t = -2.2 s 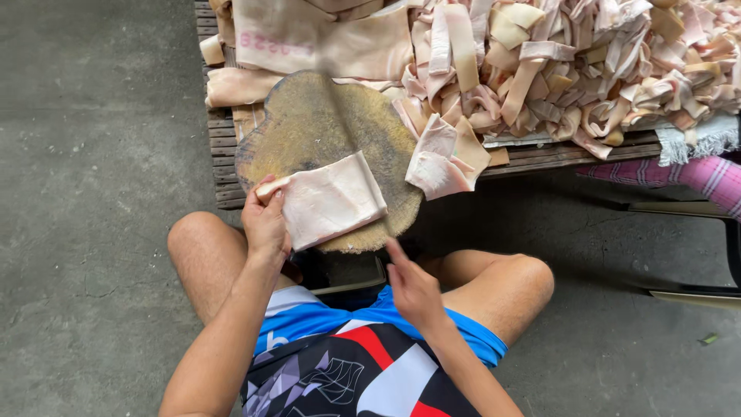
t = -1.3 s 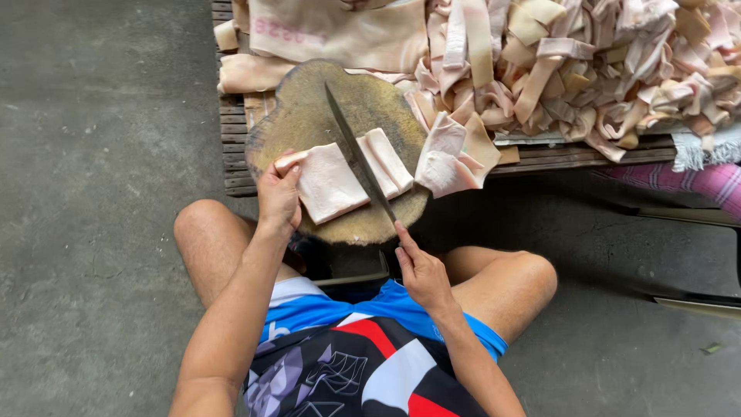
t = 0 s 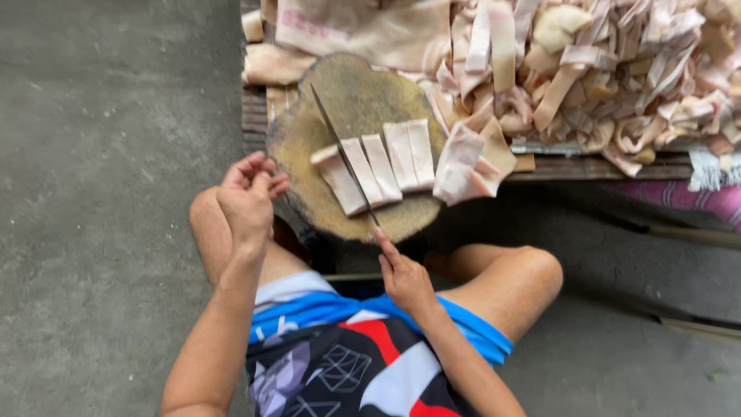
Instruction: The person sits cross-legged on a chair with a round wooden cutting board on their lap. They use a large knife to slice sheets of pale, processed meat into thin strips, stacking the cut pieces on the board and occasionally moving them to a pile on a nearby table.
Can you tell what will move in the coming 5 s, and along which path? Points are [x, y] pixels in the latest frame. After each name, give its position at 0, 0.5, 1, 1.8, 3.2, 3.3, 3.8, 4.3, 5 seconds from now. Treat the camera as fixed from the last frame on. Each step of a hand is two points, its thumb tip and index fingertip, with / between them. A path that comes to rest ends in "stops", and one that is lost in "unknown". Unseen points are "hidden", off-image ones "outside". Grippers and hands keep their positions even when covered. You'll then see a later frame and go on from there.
large knife: [348, 166] [441, 139] [541, 147] [529, 154] [555, 165] [548, 171] [525, 180] [476, 170] [479, 168]
rectangular piece of pale meat: [373, 168] [373, 168] [373, 168] [392, 157] hidden hidden hidden hidden hidden
forked sheet of pale meat: [471, 162] [471, 162] [463, 130] [419, 93] [398, 82] [392, 73] [363, 91] [337, 168] [341, 123]
left hand: [265, 169]/[265, 156] [403, 214]/[413, 199] [448, 114]/[450, 112] [350, 190]/[416, 192] [458, 90]/[450, 90] [431, 75]/[429, 77] [322, 114]/[336, 95] [324, 173]/[300, 160] [295, 150]/[310, 129]
right hand: [381, 260]/[380, 230] [450, 228]/[458, 196] [511, 241]/[524, 213] [509, 247]/[520, 219] [522, 243]/[538, 219] [518, 246]/[534, 220] [506, 270]/[526, 238] [472, 255]/[492, 219] [477, 250]/[497, 213]

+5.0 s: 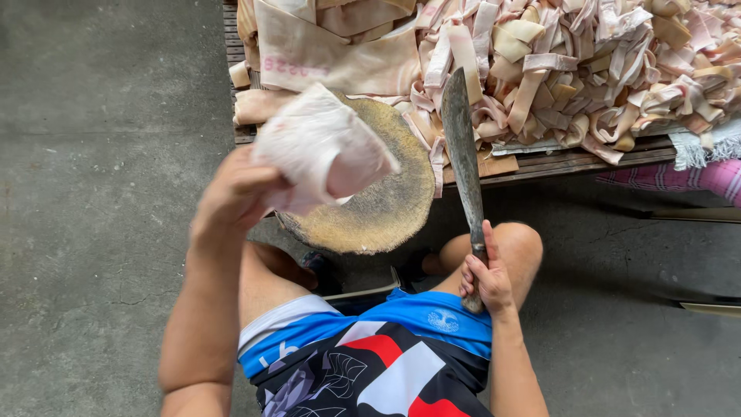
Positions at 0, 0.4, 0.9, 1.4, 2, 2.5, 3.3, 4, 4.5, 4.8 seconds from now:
large knife: [465, 180] [445, 204] [403, 178] [376, 175] [382, 173] [381, 175] [385, 175] [390, 168] [391, 175] [398, 151]
forked sheet of pale meat: [322, 148] [313, 169] [340, 196] [326, 191] [338, 172] [347, 165] [351, 178] [331, 187] stops
left hand: [280, 176]/[294, 156] [288, 164]/[295, 131] [339, 186]/[347, 164] [306, 187]/[295, 182] [276, 143]/[281, 143] [309, 120]/[271, 120] [315, 136]/[320, 128] [287, 202]/[278, 188] stops
right hand: [470, 259]/[487, 222] [456, 283]/[468, 247] [424, 271]/[429, 239] [406, 266]/[409, 235] [401, 262]/[407, 231] [397, 266]/[400, 239] [404, 266]/[407, 237] [406, 257]/[412, 225] [406, 262]/[410, 233] [427, 253]/[433, 218]

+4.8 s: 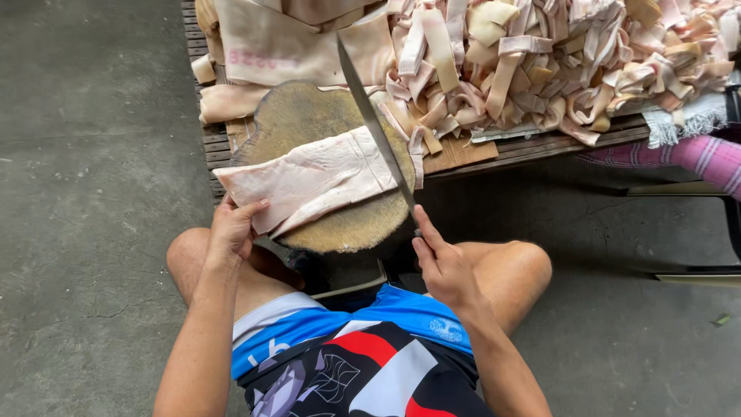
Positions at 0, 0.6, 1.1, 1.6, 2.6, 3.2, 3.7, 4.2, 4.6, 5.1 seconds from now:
large knife: [381, 139] [362, 174] [384, 161] [363, 165] [319, 194] [344, 207] [362, 170] [396, 135] [356, 131] [375, 153]
forked sheet of pale meat: [310, 180] [285, 188] [283, 155] [237, 190] [234, 236] [215, 223] [256, 210] [289, 170] [280, 219] [279, 204]
tapered meat strip: hidden hidden hidden hidden [329, 203] [329, 203] [361, 173] [377, 162] stops
left hand: [266, 203]/[255, 183] [250, 202]/[238, 181] [261, 166]/[246, 144] [212, 221]/[211, 199] [231, 267]/[212, 246] [193, 248]/[187, 225] [244, 237]/[240, 206] [275, 210]/[261, 182] [272, 263]/[260, 246] [252, 223]/[231, 195]
right hand: [417, 242]/[421, 206] [407, 255]/[403, 228] [410, 245]/[414, 214] [402, 267]/[404, 229] [377, 276]/[368, 246] [407, 284]/[395, 253] [400, 241]/[401, 209] [421, 251]/[432, 211] [403, 268]/[413, 231] [410, 245]/[411, 215]

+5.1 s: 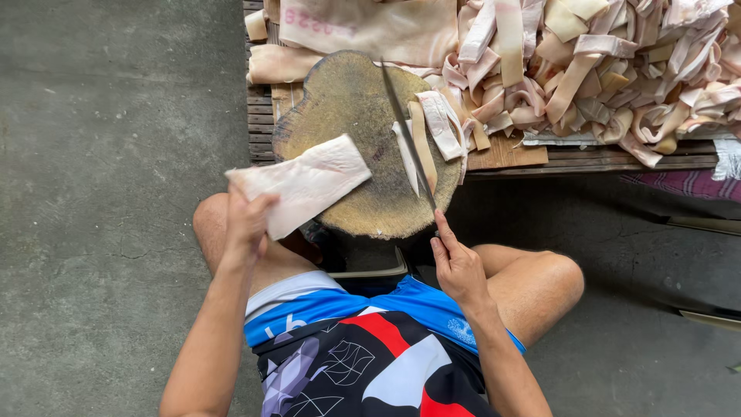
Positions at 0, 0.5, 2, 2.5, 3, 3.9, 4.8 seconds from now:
large knife: [409, 141] [379, 133] [419, 116] [376, 150] [351, 164] [388, 154] [535, 168]
forked sheet of pale meat: [303, 183] [333, 175] [342, 171] [328, 173] [346, 178] [342, 161] [366, 156]
left hand: [274, 199]/[255, 167] [303, 180]/[293, 155] [318, 168]/[316, 159] [315, 174]/[312, 165] [324, 178]/[311, 156] [334, 156]/[319, 140] [437, 149]/[442, 133]
right hand: [433, 241]/[438, 210] [416, 250]/[421, 212] [439, 249]/[452, 209] [411, 251]/[414, 219] [385, 255]/[388, 222] [409, 239]/[416, 202] [504, 239]/[501, 213]

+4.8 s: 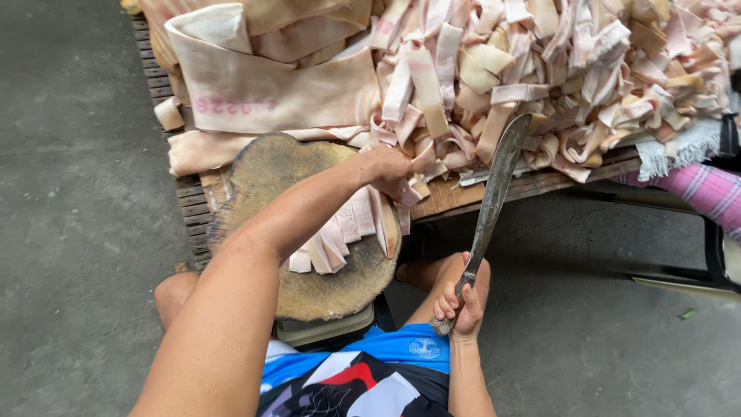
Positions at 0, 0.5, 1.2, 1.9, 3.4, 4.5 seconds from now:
large knife: [490, 208] [471, 182] [482, 203] [511, 190] [524, 191] [525, 188]
long meat sheet with pink stamp: [278, 93] [278, 93] [278, 93] [278, 93] [278, 93] [261, 97]
left hand: [395, 201]/[398, 182] [358, 236]/[422, 192] [361, 205]/[375, 198] [471, 92]/[509, 47] unknown
right hand: [471, 285]/[466, 254] [460, 269]/[457, 238] [463, 275]/[461, 245] [482, 273]/[480, 241] [495, 270]/[489, 238] [496, 268]/[489, 236]

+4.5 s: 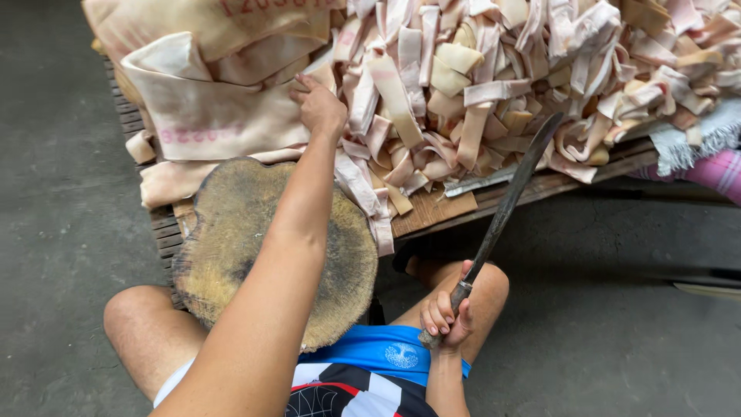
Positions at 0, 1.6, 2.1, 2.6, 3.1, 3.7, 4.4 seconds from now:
large knife: [506, 211] [533, 247] [324, 228] [565, 339] [334, 232] [318, 225] [289, 235]
long meat sheet with pink stamp: [226, 116] hidden [292, 250] [284, 261] [293, 254] [273, 266] [276, 262]
right hand: [472, 304]/[468, 264] [493, 348]/[479, 308] [368, 315]/[368, 284] outside [383, 318]/[378, 287] [373, 334]/[368, 311] [360, 351]/[356, 317]

